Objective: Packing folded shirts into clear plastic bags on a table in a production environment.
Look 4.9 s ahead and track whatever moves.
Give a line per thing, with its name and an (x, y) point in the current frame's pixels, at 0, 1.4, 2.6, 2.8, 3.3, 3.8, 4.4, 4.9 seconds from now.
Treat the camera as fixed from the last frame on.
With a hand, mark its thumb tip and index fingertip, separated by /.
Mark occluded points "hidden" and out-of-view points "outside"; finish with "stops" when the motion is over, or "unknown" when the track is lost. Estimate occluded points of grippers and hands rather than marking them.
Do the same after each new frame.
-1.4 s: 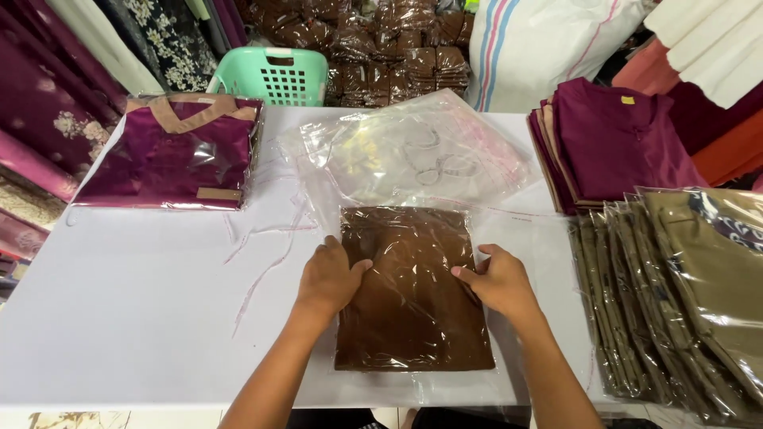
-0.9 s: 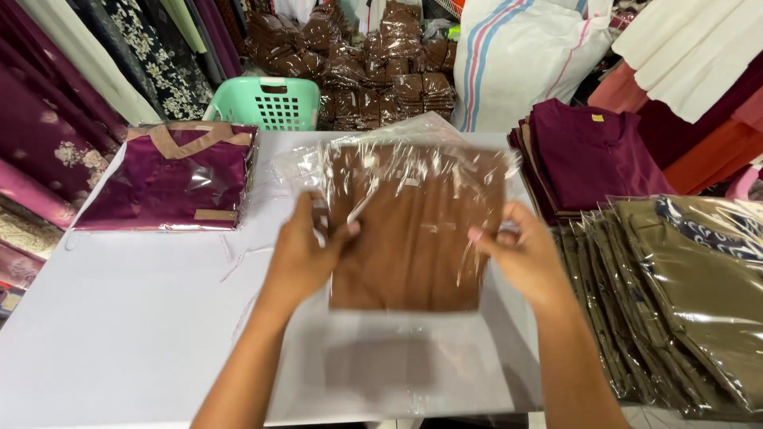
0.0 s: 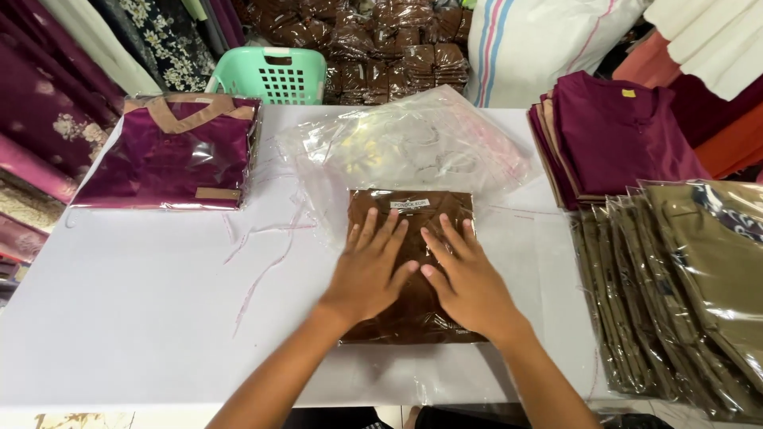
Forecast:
brown shirt in clear bag: (410, 265) (422, 254) (197, 151) (186, 145) (193, 147) stops
bunch of bagged olive shirts: (719, 268) (719, 268) (719, 268) (719, 268) (719, 268) (719, 268) (756, 285) outside
left hand: (415, 264)/(404, 226) (358, 260)/(349, 235) (120, 132)/(101, 111) (161, 130)/(153, 116) (183, 135)/(154, 125) (536, 234)/(542, 250) (741, 287)/(646, 269) (744, 281)/(658, 258)
right hand: (429, 269)/(423, 234) (467, 255)/(483, 235) (221, 151)/(239, 111) (184, 155)/(188, 130) (221, 162)/(218, 128) (597, 281)/(599, 224) outside outside

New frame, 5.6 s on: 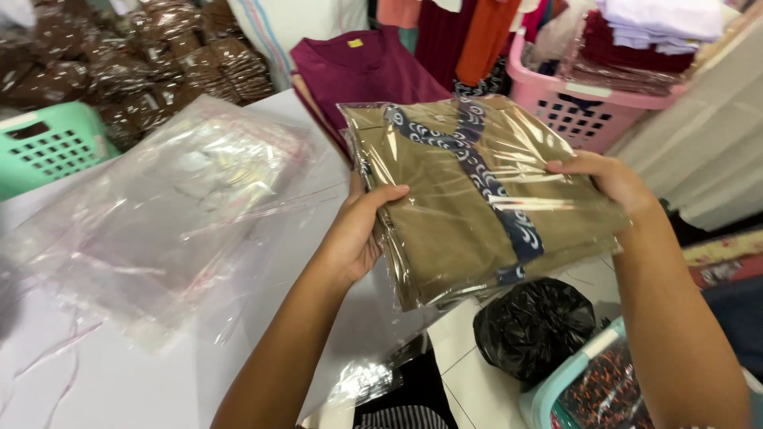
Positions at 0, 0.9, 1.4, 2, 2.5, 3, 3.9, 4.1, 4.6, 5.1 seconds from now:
bunch of bagged olive shirts: (477, 200) outside outside outside stops
bunch of bagged olive shirts: hidden hidden hidden hidden (439, 232) (475, 205) (479, 193) (482, 197) (476, 222) (330, 271)
left hand: (404, 190)/(387, 160) outside outside outside (247, 345)/(253, 312) (468, 249)/(433, 259) (437, 199)/(446, 223) (425, 204)/(434, 225) (426, 223)/(411, 205) (246, 298)/(242, 249)
right hand: (549, 165)/(535, 171) outside outside/(8, 414) outside (243, 329)/(238, 303) (572, 193)/(576, 203) (548, 180)/(546, 190) (555, 179)/(549, 188) (529, 194)/(523, 188) (415, 237)/(405, 209)

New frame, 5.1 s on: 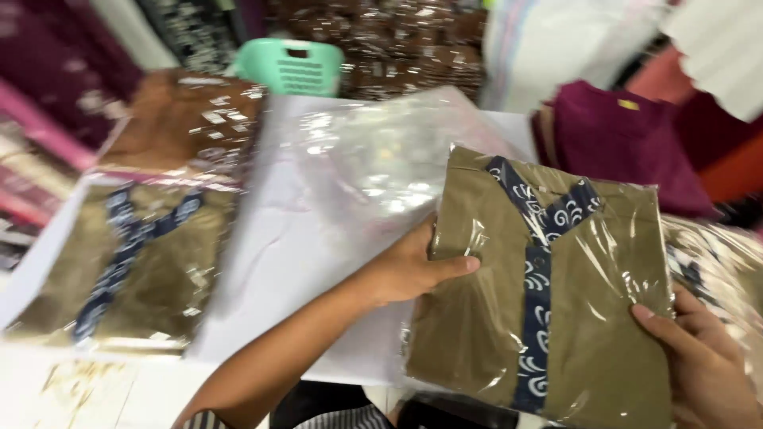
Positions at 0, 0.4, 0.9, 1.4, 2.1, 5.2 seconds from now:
bunch of bagged olive shirts: (542, 286) (208, 250) (126, 275) (140, 251) stops
bunch of bagged olive shirts: (715, 274) (715, 274) (715, 274) (715, 274) (715, 274) (459, 248)
left hand: (474, 261)/(476, 221) (130, 236)/(132, 207) (61, 263)/(60, 248) (108, 256)/(81, 213) (155, 262)/(109, 213) (373, 261)/(390, 214)
right hand: (636, 309)/(632, 277) (301, 254)/(312, 225) (184, 276)/(213, 256) (154, 271)/(169, 221) (228, 291)/(224, 242) unknown

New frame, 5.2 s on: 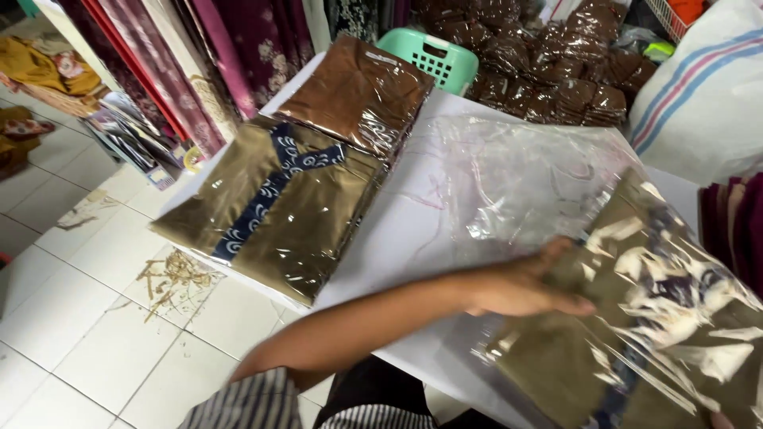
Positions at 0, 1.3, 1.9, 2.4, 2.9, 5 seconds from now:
bunch of bagged olive shirts: (644, 316) (358, 85) (364, 91) stops
bunch of bagged olive shirts: hidden hidden hidden outside outside (725, 394)
left hand: (594, 306)/(578, 255) (330, 65)/(318, 35) (363, 74)/(340, 55) (633, 287)/(607, 290) outside (643, 383)/(644, 342)

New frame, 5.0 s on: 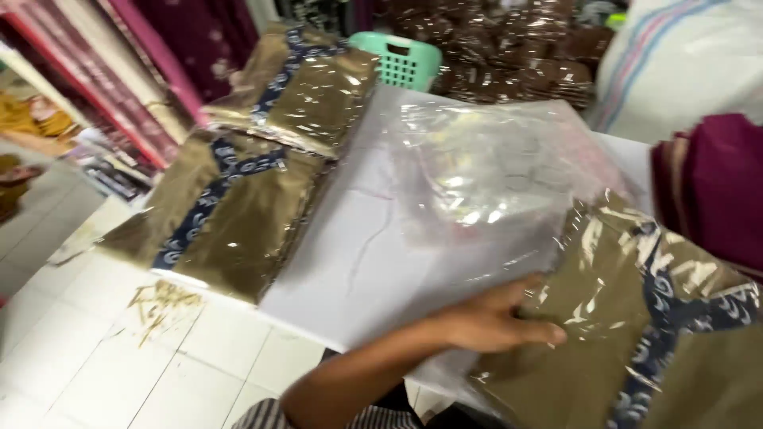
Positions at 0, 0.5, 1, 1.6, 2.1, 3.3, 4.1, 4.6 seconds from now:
bunch of bagged olive shirts: (638, 334) (243, 228) (197, 205) (203, 203) stops
bunch of bagged olive shirts: hidden hidden hidden hidden (678, 327) outside outside (440, 189)
left hand: (562, 333)/(573, 295) (175, 219)/(184, 199) (143, 203)/(127, 168) (183, 171)/(186, 148) (190, 199)/(224, 198) (667, 380)/(644, 358) (716, 356)/(707, 338) (377, 144)/(365, 99)

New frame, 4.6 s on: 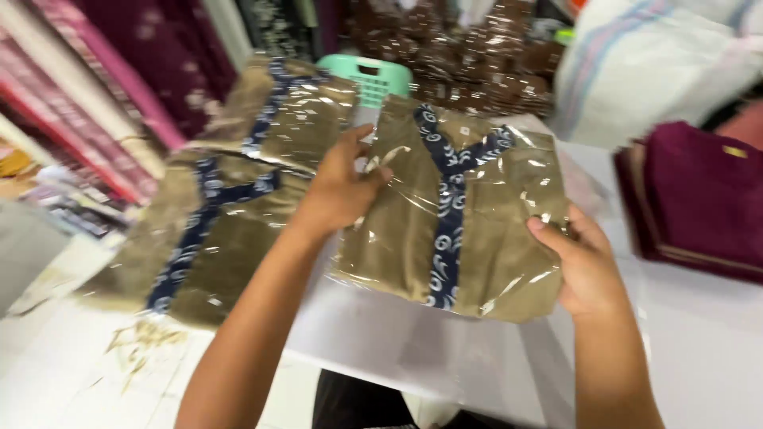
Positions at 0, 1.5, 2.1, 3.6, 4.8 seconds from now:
bunch of bagged olive shirts: (455, 209) (212, 238) stops
stack of folded maroon and tan shirts: (703, 203) (703, 203) (703, 203) outside (758, 344)
empty clear plastic bag: (510, 309) (510, 309) (510, 309) (510, 309) (485, 324)
left hand: (389, 170)/(372, 127) (186, 221)/(143, 174) (652, 212)/(608, 238) (748, 379)/(661, 343) (444, 264)/(434, 241)
right hand: (532, 223)/(535, 198) (272, 245)/(269, 205) outside outside (548, 278)/(551, 255)

